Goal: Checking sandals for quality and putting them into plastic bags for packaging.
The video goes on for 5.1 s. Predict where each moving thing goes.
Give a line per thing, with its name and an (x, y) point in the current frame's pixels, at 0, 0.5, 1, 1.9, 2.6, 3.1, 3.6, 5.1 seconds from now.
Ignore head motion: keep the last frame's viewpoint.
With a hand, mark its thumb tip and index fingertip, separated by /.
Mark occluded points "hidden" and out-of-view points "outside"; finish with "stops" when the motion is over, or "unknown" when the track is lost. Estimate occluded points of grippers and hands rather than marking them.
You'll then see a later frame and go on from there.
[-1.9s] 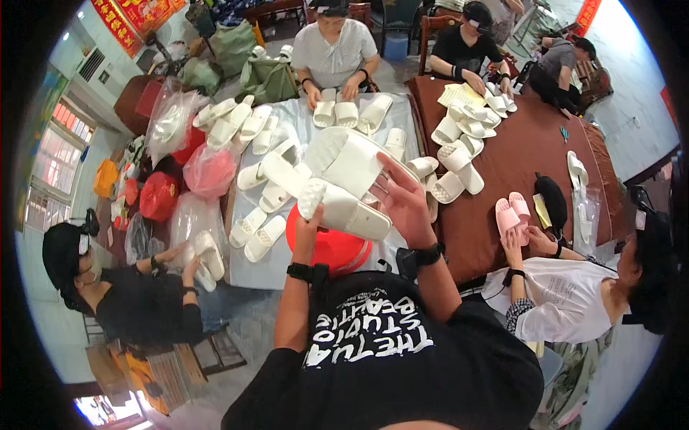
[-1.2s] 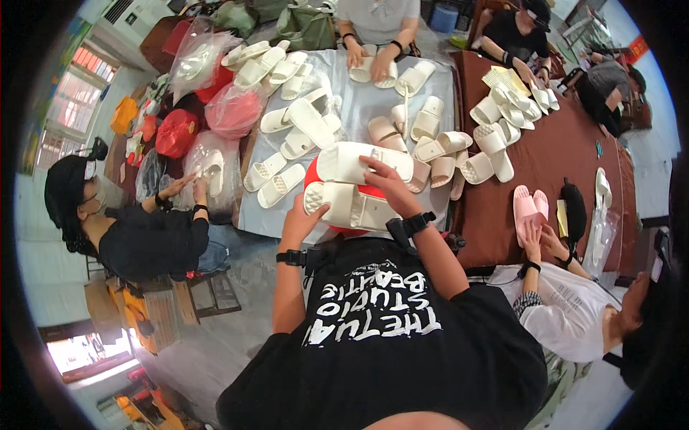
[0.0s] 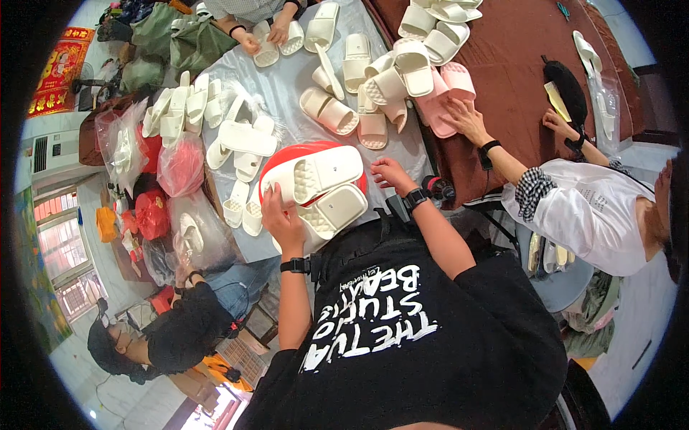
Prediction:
left hand: (290, 200)/(277, 185) (302, 201)/(277, 187) (305, 195)/(278, 179) (304, 194)/(278, 180) (250, 197)/(251, 193) (277, 185)/(278, 173) (280, 186)/(280, 182) (206, 163)/(210, 160)
right hand: (371, 168)/(372, 166) (370, 184)/(380, 173) (378, 177)/(383, 176) (380, 172)/(383, 175) (384, 178)/(385, 174) (391, 189)/(395, 181) (386, 203)/(390, 186) (382, 171)/(385, 168)

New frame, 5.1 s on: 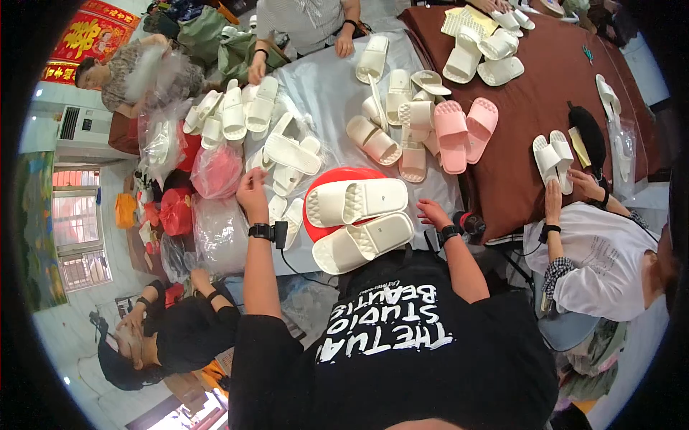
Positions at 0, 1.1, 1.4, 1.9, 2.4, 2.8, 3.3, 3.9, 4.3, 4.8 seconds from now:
left hand: (252, 172)/(256, 171) (322, 181)/(326, 180) (319, 186)/(324, 184) (324, 186)/(327, 186) (325, 179)/(327, 177) stops
right hand: (416, 204)/(418, 201) (581, 388)/(567, 403) (580, 421)/outside unknown

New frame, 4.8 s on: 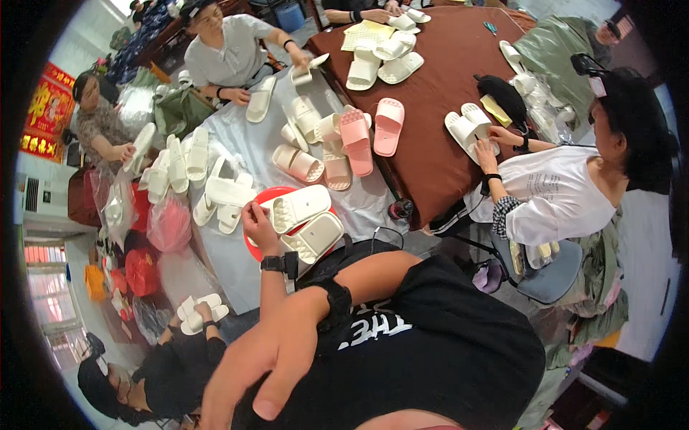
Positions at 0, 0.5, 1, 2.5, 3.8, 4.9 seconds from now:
left hand: (254, 204)/(257, 202) (257, 204)/(260, 202) (260, 205)/(261, 203) (261, 230)/(259, 222) (265, 225)/(265, 220) (250, 220)/(253, 222)
right hand: (287, 426)/outside (326, 394)/(284, 400) (309, 223)/(306, 213) (283, 222)/(282, 217) (282, 213)/(282, 211) (280, 204)/(282, 206)

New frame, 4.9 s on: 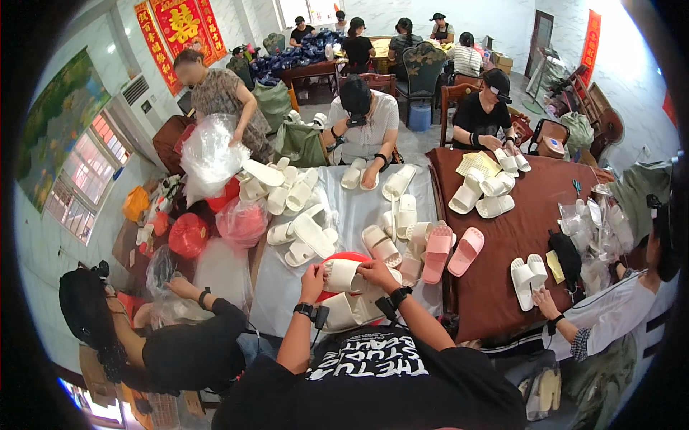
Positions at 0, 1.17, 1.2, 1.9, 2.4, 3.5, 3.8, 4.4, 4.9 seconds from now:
left hand: (323, 266)/(324, 270) (313, 277)/(311, 278) (318, 278)/(316, 278) (331, 278)/(331, 275) (327, 273)/(327, 274) (291, 262)/(295, 265) (299, 257)/(305, 257) (346, 269)/(345, 269) (347, 269)/(344, 269)
right hand: (357, 268)/(356, 271) (359, 272)/(362, 277) (361, 273)/(364, 278) (357, 276)/(358, 279) (356, 273)/(357, 277) (359, 270)/(358, 274) (359, 272)/(359, 274) (363, 266)/(361, 271) (401, 261)/(387, 256)

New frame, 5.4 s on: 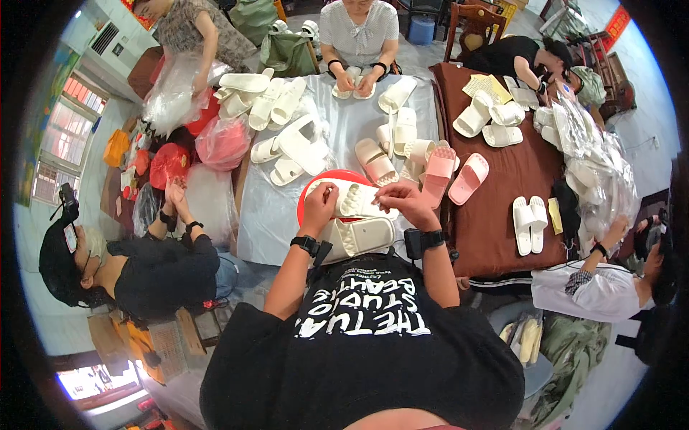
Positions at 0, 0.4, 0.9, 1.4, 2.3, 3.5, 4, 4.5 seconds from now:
left hand: (337, 191)/(334, 190) (349, 210)/(347, 205) (347, 207)/(344, 209) (341, 204)/(338, 209) unknown
right hand: (383, 200)/(377, 196) (353, 208)/(352, 209) (353, 205)/(353, 204) (415, 367)/(403, 362) (386, 417)/(411, 385) (427, 389)/(440, 397) (347, 193)/(346, 181) (354, 196)/(352, 197)

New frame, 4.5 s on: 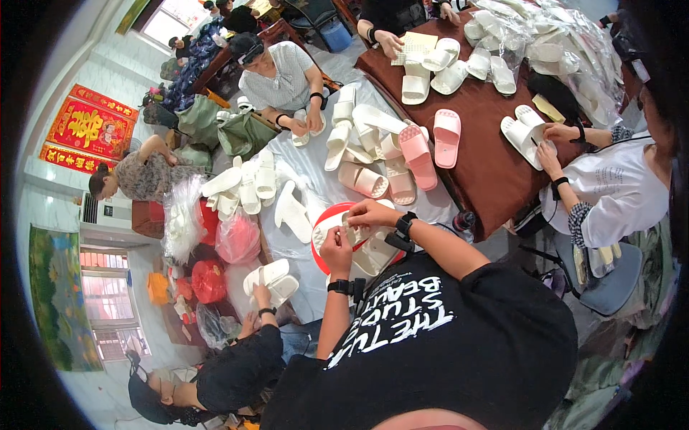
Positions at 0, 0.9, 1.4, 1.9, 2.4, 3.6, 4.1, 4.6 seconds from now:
left hand: (342, 229)/(342, 231) (344, 228)/(343, 231) (342, 235)/(341, 238) (362, 271)/(340, 272) (360, 266)/(340, 268) (344, 275)/(342, 269) (339, 273)/(339, 273) (330, 266)/(331, 266)
right hand: (350, 223)/(350, 225) (352, 221)/(354, 222) (357, 220)/(359, 219) (358, 219)/(359, 219) (366, 250)/(364, 249) (361, 254)/(358, 254) (343, 226)/(336, 227) (359, 260)/(332, 267)

